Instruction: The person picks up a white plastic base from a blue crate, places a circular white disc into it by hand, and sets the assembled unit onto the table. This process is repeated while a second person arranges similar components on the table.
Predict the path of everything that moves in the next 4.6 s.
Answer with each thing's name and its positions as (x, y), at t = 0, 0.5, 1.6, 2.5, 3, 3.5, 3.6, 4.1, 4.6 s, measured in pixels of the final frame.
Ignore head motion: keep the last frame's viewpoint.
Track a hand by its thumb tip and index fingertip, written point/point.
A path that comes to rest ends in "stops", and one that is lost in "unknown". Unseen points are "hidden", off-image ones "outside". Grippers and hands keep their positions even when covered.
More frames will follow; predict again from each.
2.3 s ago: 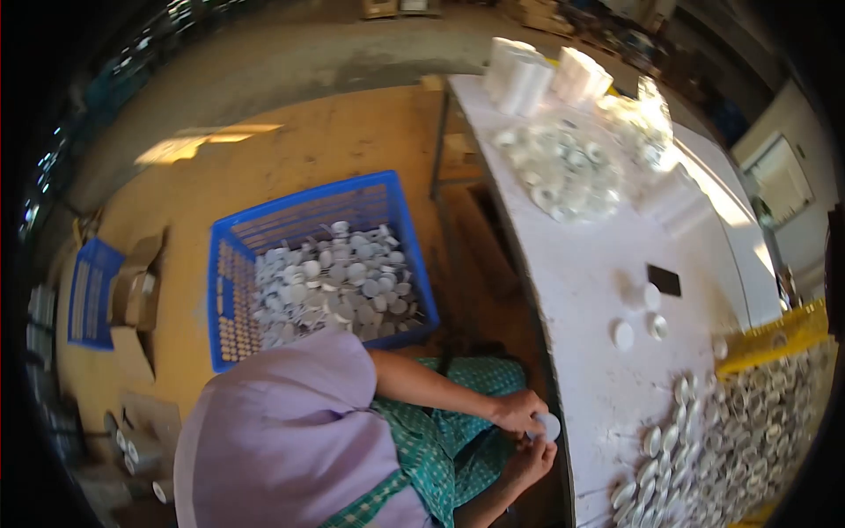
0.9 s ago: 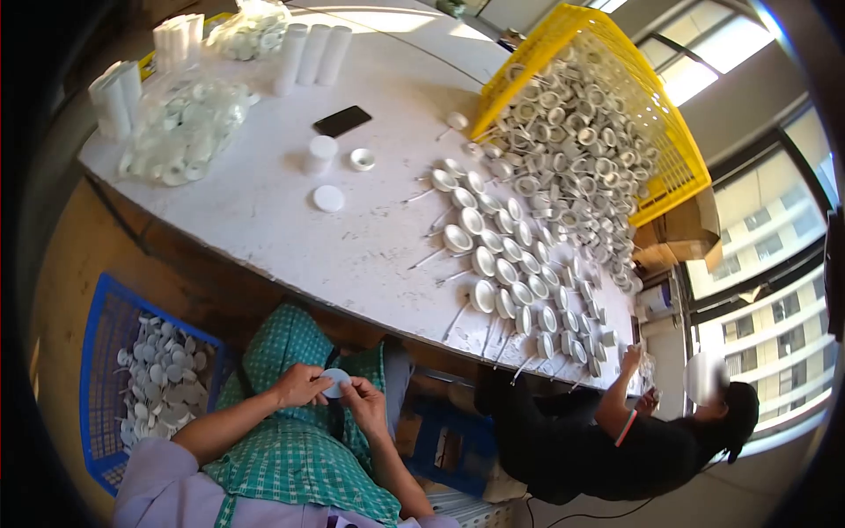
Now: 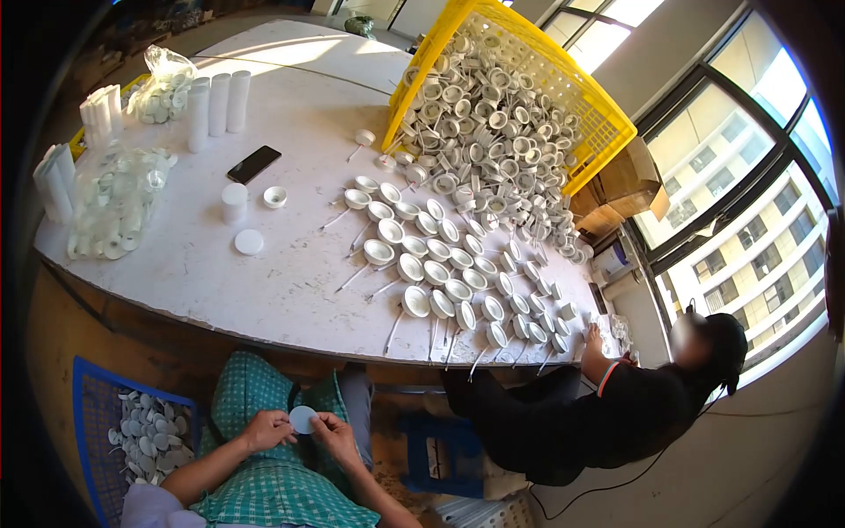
white circular disc: (302, 420) (308, 419) (310, 421) (312, 423) (339, 403) (349, 378) (347, 378) hidden hidden
left hand: (291, 427)/(294, 426) (296, 424)/(298, 424) (300, 427)/(301, 426) (302, 429)/(303, 428) (267, 383)/(264, 370) (257, 363)/(242, 346) (258, 363)/(244, 346) (264, 363)/(251, 345) (265, 361)/(253, 344)
right hand: (313, 419)/(310, 419) (319, 418)/(315, 418) (321, 420)/(318, 420) (323, 421)/(319, 420) (348, 403)/(351, 401) (357, 375)/(364, 372) (357, 374)/(364, 371) stops

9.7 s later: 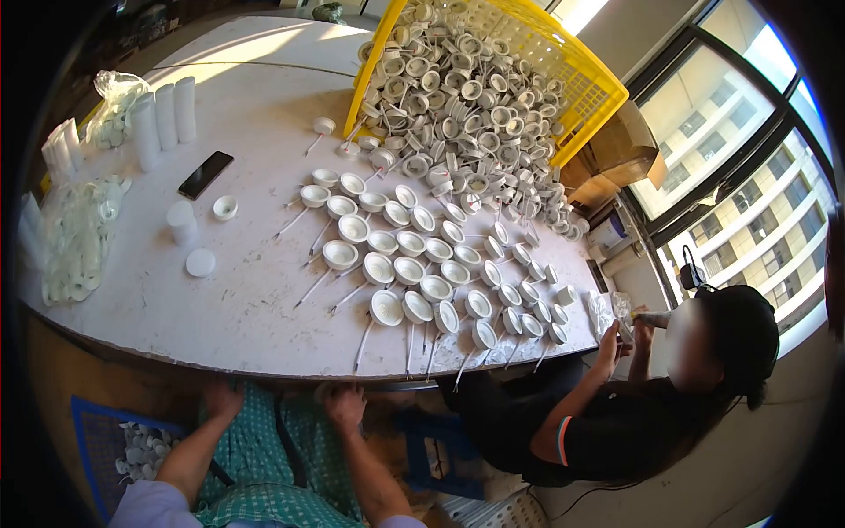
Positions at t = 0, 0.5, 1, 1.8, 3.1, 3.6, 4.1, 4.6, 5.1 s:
white circular disc: hidden hidden hidden hidden (296, 442) (311, 448) (313, 451) (316, 451) (334, 443)
white plastic base with wire: hidden hidden hidden hidden hidden (325, 337) (325, 337) (294, 320) (288, 345)
right hand: (329, 387)/(335, 386) (329, 387)/(336, 386) (329, 386)/(337, 383) (332, 387)/(339, 382) (309, 443)/(308, 440) (322, 449)/(323, 449) (324, 450)/(325, 451) (330, 450)/(331, 450) (349, 434)/(349, 428)

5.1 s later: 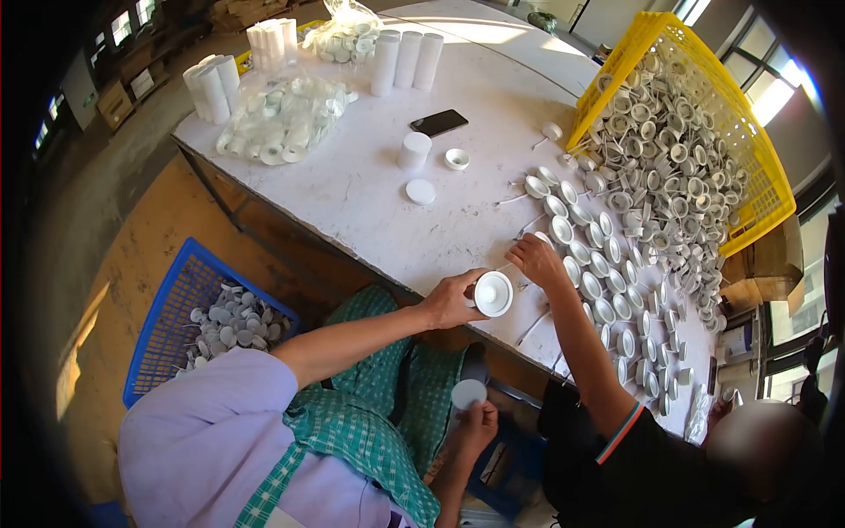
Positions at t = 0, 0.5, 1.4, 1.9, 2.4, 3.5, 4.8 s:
white circular disc: (469, 395) (476, 356) (455, 338) (453, 336) (449, 336) (441, 338) (242, 351)
white plastic base with wire: (491, 293) (458, 335) (452, 338) (451, 337) (448, 337) (441, 340) (242, 351)
left hand: (490, 317)/(488, 272) (453, 363)/(464, 311) (452, 361)/(459, 317) (451, 348)/(457, 315) (449, 345)/(455, 314) (444, 348)/(451, 321) (250, 358)/(241, 350)
right hand: (489, 393)/(491, 388) (487, 366)/(493, 355) (468, 353)/(474, 344) (464, 348)/(468, 342) (460, 345)/(466, 341) (455, 348)/(460, 350) (404, 294)/(405, 297)

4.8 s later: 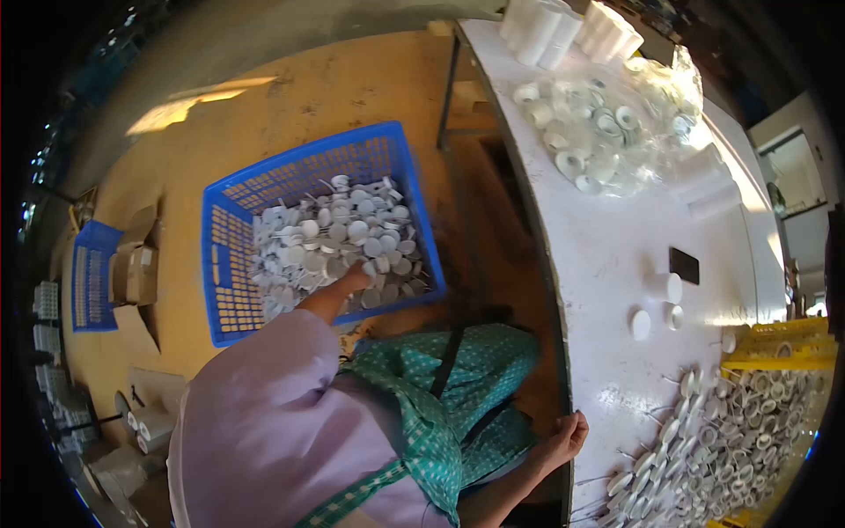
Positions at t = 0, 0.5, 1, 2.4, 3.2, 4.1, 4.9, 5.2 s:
white circular disc: (368, 269) (348, 293) hidden hidden hidden hidden hidden hidden
white plastic base with wire: (368, 269) (348, 293) hidden hidden hidden hidden hidden hidden
white circular disc: (640, 323) (640, 323) (643, 329) (558, 464) (569, 497) (580, 492) (576, 464) (577, 462)
white plastic base with wire: hidden hidden hidden (632, 445) (616, 461) (589, 470) (578, 467) (578, 465)
left hand: (370, 281)/(366, 264) (331, 282)/(328, 276) (382, 282)/(384, 272) (585, 444)/(587, 433) (603, 470)/(637, 443) (575, 481)/(611, 457) (562, 481)/(599, 457) (570, 485)/(601, 461)
right hand: (577, 414)/(574, 413) (646, 338)/(643, 346) (654, 344)/(649, 353) (556, 478)/(556, 473) (570, 511)/(572, 508) (581, 509)/(584, 503) (575, 484)/(581, 477) (575, 482)/(582, 475)

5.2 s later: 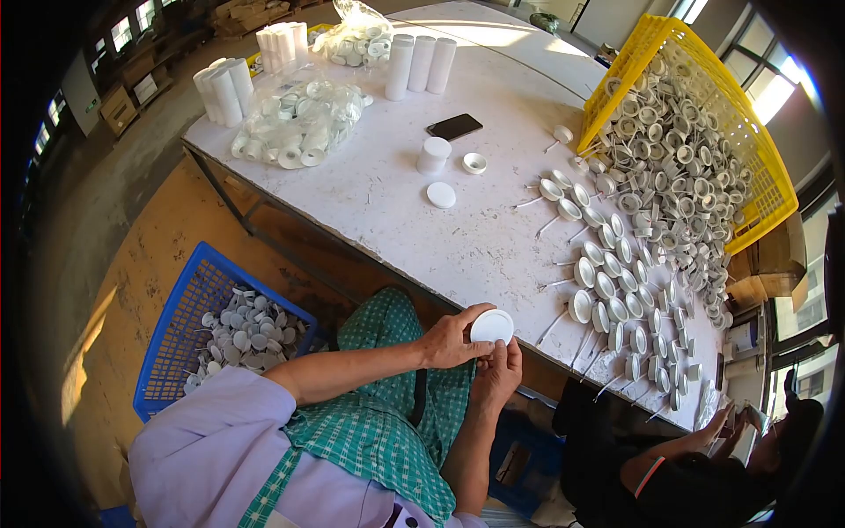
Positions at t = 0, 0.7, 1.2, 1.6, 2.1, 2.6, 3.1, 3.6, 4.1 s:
white circular disc: (492, 329) (487, 331) (480, 336) (468, 336) (430, 322) (326, 296) (255, 336) (269, 400) (269, 400)
white plastic base with wire: (491, 330) (486, 332) (479, 337) (468, 337) (430, 322) (325, 296) (255, 336) (269, 400) (269, 400)
left hand: (490, 348)/(494, 306) (484, 339)/(489, 307) (478, 340)/(483, 312) (476, 333)/(479, 318) (432, 314)/(434, 307) (322, 294)/(322, 286) (252, 331)/(249, 332) (238, 415)/(238, 420) (253, 422)/(251, 422)
right hand: (502, 343)/(505, 333) (498, 342)/(501, 334) (493, 342)/(494, 338) (481, 346)/(487, 339) (455, 437)/(474, 430) (465, 436)/(458, 432) (435, 427)/(432, 425) (424, 431)/(424, 428) (432, 419)/(433, 414)

